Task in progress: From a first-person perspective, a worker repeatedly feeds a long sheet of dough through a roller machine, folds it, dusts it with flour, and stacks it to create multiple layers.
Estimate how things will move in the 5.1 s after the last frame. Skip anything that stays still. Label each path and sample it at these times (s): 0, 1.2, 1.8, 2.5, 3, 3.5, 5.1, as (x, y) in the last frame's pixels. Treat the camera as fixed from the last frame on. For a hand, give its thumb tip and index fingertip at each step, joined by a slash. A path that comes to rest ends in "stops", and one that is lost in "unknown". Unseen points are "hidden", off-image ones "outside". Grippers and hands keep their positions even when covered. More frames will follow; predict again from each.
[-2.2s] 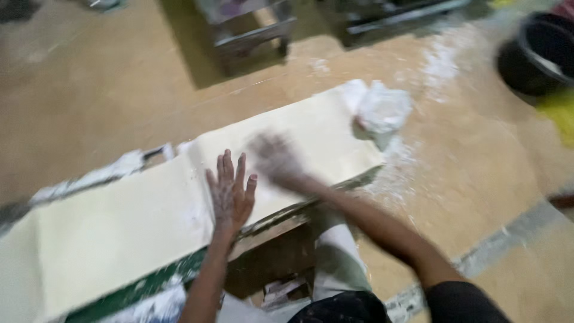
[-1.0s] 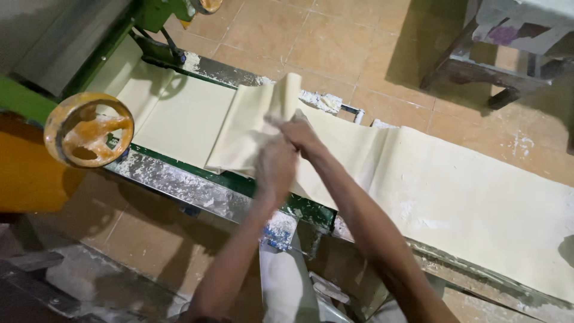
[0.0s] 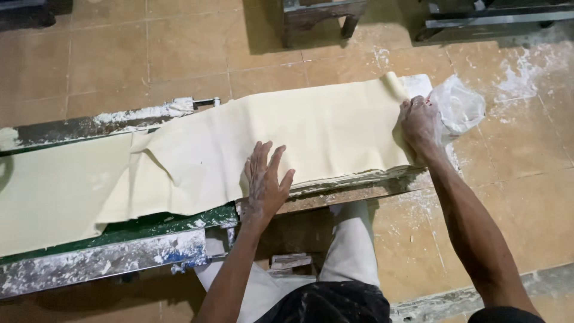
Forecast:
long pale dough sheet: (220, 157) (198, 162) (205, 162) (199, 168) (212, 160) (206, 160) (197, 167)
left hand: (292, 175)/(285, 153) (121, 175)/(81, 164) (69, 228)/(11, 250) (156, 181)/(140, 157) (269, 182)/(254, 155) (279, 188)/(272, 176) (99, 177)/(102, 168)
right hand: (407, 106)/(413, 115) (372, 118)/(381, 96) (369, 119)/(376, 96) (369, 120)/(384, 97) (452, 91)/(452, 89) (403, 128)/(400, 116) (349, 136)/(355, 113)

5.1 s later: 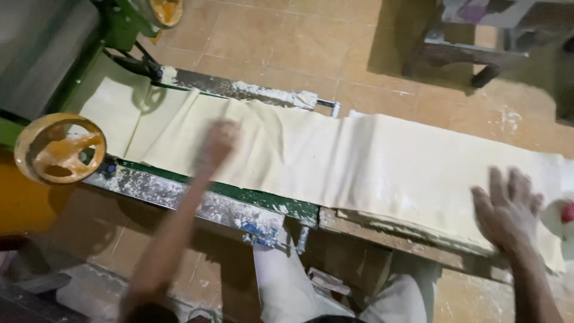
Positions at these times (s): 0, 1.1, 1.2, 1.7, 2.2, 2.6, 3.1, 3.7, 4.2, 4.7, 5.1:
long pale dough sheet: (309, 160) (304, 160) (301, 152) (308, 155) (304, 155) (294, 148) (298, 141) (316, 161) (325, 159) (309, 157) (312, 150)
left hand: (228, 133)/(234, 127) (213, 111)/(209, 117) (216, 90)/(219, 92) (192, 148)/(208, 119) (199, 170)/(183, 161) (176, 148)/(170, 151) (275, 202)/(273, 199) (378, 198)/(376, 167) (430, 183)/(423, 157) (359, 136)/(358, 128) (365, 126)/(354, 103)
right hand: (473, 195)/(489, 174) (482, 194)/(494, 173) (483, 195)/(497, 175) (482, 198)/(496, 176) (390, 192)/(406, 184) (209, 137)/(215, 140) (328, 122)/(336, 125) (544, 184)/(544, 186) (542, 204)/(548, 188) (550, 213)/(541, 207) (550, 208)/(549, 217)

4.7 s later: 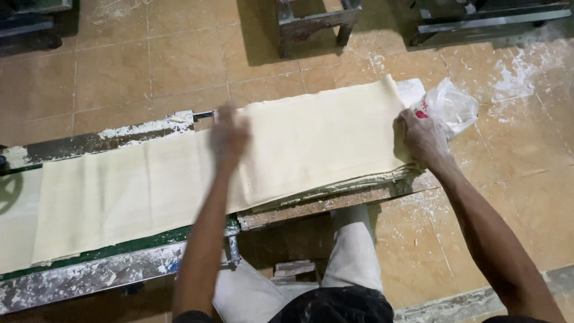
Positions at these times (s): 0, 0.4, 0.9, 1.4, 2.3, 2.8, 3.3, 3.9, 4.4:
long pale dough sheet: (197, 175) (193, 168) (201, 172) (201, 172) (202, 169) (185, 172) (200, 165) (204, 160) (207, 168)
left hand: (243, 132)/(240, 126) (243, 122)/(223, 105) (296, 222)/(272, 189) (288, 172)/(280, 143) (60, 213)/(43, 223) (129, 218)/(96, 203) (210, 175)/(183, 163) (162, 176)/(162, 178) (200, 184)/(176, 171)
right hand: (402, 130)/(398, 127) (396, 127)/(402, 133) (440, 116)/(444, 118) (319, 150)/(325, 129) (187, 176)/(190, 169) (198, 156)/(199, 154) (381, 116)/(393, 121) (389, 122)/(401, 129) (403, 112)/(410, 106)

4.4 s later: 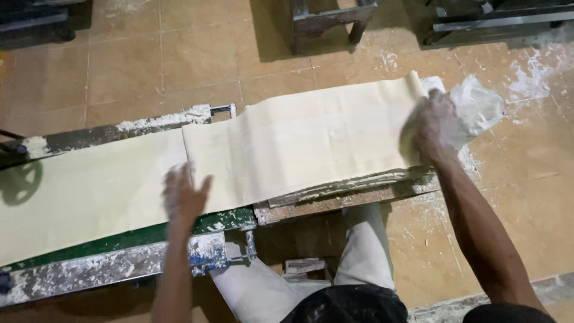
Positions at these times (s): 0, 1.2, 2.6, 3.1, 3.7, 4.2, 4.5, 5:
long pale dough sheet: (220, 166) (220, 171) (220, 171) (191, 181) (172, 163) (193, 159) (218, 163) (239, 157)
left hand: (214, 182)/(191, 168) (203, 166)/(185, 153) (104, 230)/(76, 251) (93, 239)/(68, 257) (161, 185)/(135, 191) (397, 164)/(404, 157) (437, 179)/(438, 166) (458, 192)/(455, 181)
right hand: (419, 113)/(426, 107) (371, 123)/(386, 104) (155, 149)/(150, 139) (87, 157)/(91, 150) (159, 87)/(149, 80) (358, 93)/(348, 84) (379, 98)/(370, 87) (393, 90)/(389, 82)

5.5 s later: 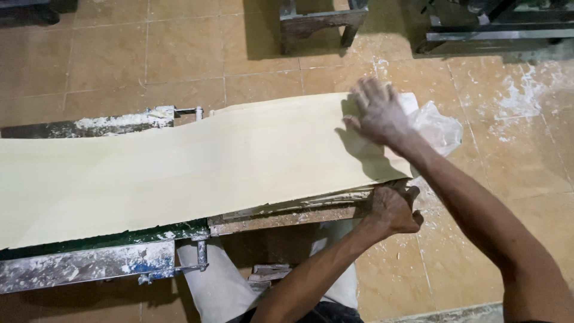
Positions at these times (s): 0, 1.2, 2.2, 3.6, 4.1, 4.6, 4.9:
long pale dough sheet: (211, 169) (191, 165) (191, 165) (108, 167) (117, 182) (90, 174) (56, 182)
left hand: (419, 223)/(416, 203) (299, 211)/(285, 173) (260, 146)/(249, 123) (13, 235)/outside (44, 234)/(32, 242) (18, 212)/outside (130, 185)/(118, 182)
right hand: (353, 122)/(358, 99) (446, 123)/(445, 127) (262, 161)/(262, 130) (11, 163)/(15, 154) (41, 149)/(44, 145) (22, 140)/(37, 145) (122, 84)/(120, 85)

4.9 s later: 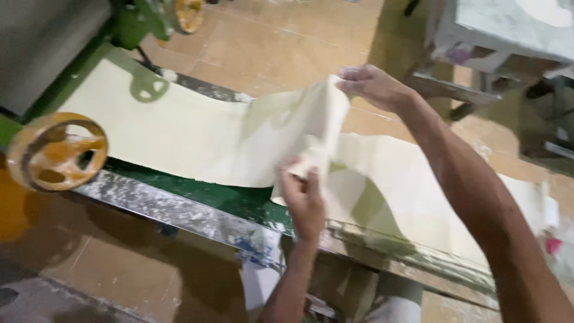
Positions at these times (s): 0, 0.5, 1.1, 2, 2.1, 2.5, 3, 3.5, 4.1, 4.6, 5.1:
long pale dough sheet: (274, 148) (296, 153) (311, 164) (324, 178) (324, 177) (330, 173) (323, 179) (311, 167) (304, 175) stops
left hand: (314, 175)/(300, 166) (479, 264)/(476, 252) (523, 304)/(524, 284) outside/(531, 310) outside/(536, 314) outside/(545, 317) (421, 197)/(406, 168) (370, 131)/(364, 123) (415, 225)/(412, 194) (436, 270)/(446, 238) (446, 251)/(441, 220)
right hand: (335, 88)/(332, 87) (457, 149)/(444, 143) (484, 171)/(491, 176) (508, 180)/(506, 182) (516, 184)/(515, 184) (549, 187)/(548, 189) (531, 199)/(563, 188) (539, 199)/(554, 181) (486, 216)/(503, 195) (572, 258)/(566, 252) (460, 220)/(476, 204)

